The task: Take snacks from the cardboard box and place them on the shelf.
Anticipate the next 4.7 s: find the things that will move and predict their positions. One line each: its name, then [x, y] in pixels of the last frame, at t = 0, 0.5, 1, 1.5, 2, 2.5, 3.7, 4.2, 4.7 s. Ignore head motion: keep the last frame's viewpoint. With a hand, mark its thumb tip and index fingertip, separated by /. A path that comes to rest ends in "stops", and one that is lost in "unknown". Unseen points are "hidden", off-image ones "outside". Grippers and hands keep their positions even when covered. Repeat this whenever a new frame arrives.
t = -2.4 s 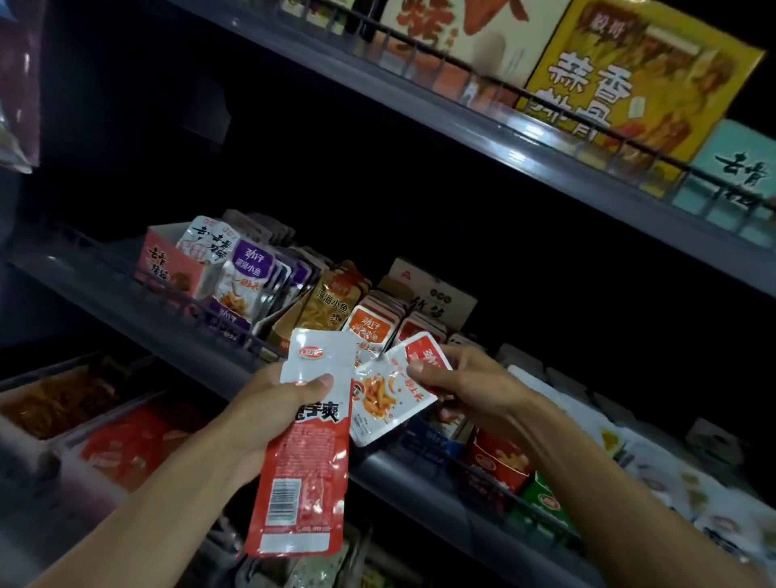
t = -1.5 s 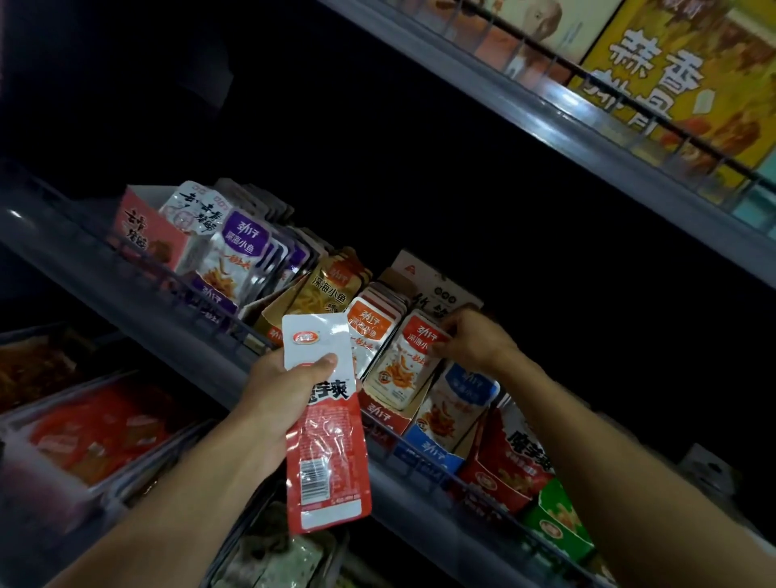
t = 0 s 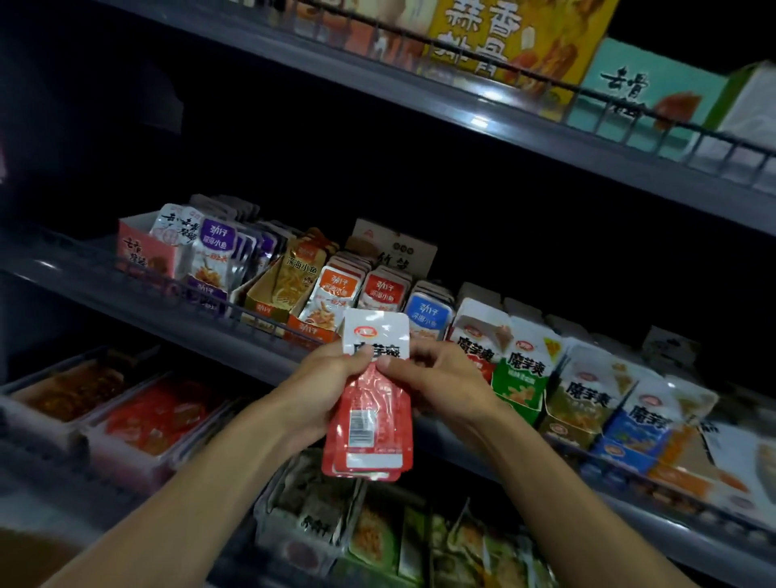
bunch of red and white konjac snack packets: [372, 395] [420, 381] [500, 403] [535, 363] [498, 340] [474, 346] hidden [473, 347] [473, 347]
left hand: [376, 349]/[390, 347] [405, 395]/[418, 392] [480, 394]/[470, 377] [475, 385]/[464, 384] [458, 397]/[458, 357] [458, 397]/[459, 359] [556, 340]/[539, 302] [643, 393]/[637, 338] [653, 396]/[621, 361]
right hand: [375, 363]/[378, 361] [496, 369]/[494, 310] [537, 432]/[537, 415] [529, 368]/[547, 358] [495, 343]/[508, 342] [485, 335]/[498, 344] [588, 365]/[593, 326] [654, 389]/[657, 358] [679, 376]/[665, 371]

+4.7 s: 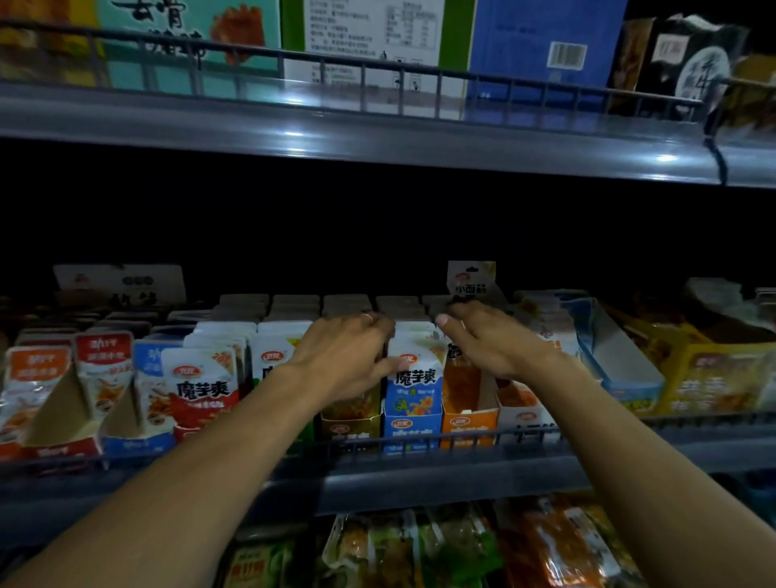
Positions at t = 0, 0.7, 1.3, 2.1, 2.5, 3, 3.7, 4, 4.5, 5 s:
left hand: [411, 357]/[388, 326] [80, 415]/[87, 389] [66, 430]/[72, 392] outside outside outside outside outside outside outside
right hand: [441, 320]/[442, 314] [167, 325]/[181, 285] [95, 344]/[115, 315] [27, 403]/[46, 337] [28, 384]/[37, 328] [33, 378]/[52, 331] outside/[3, 324] outside outside outside

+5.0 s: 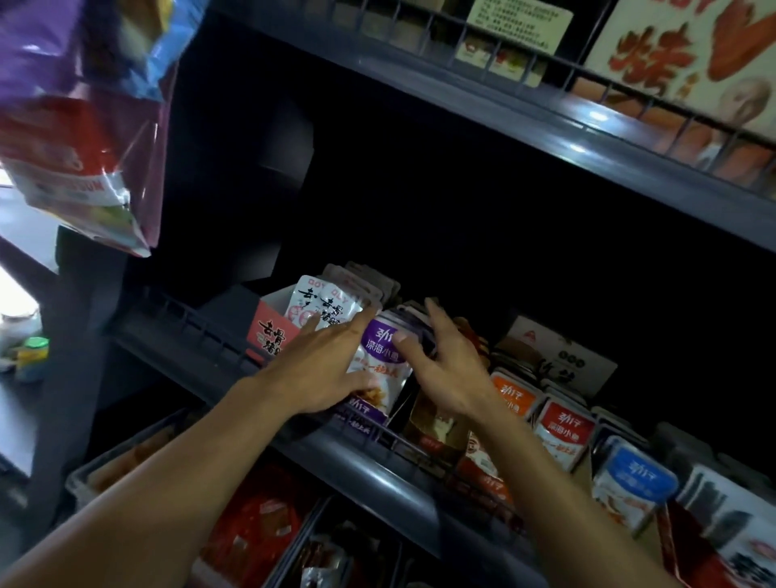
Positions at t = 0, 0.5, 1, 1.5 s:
left hand: [383, 375]/[374, 295] [386, 374]/[389, 294] [388, 380]/[374, 296] [386, 380]/[369, 315]
right hand: [394, 333]/[422, 296] [395, 351]/[406, 296] [384, 371]/[402, 309] [388, 374]/[405, 318]

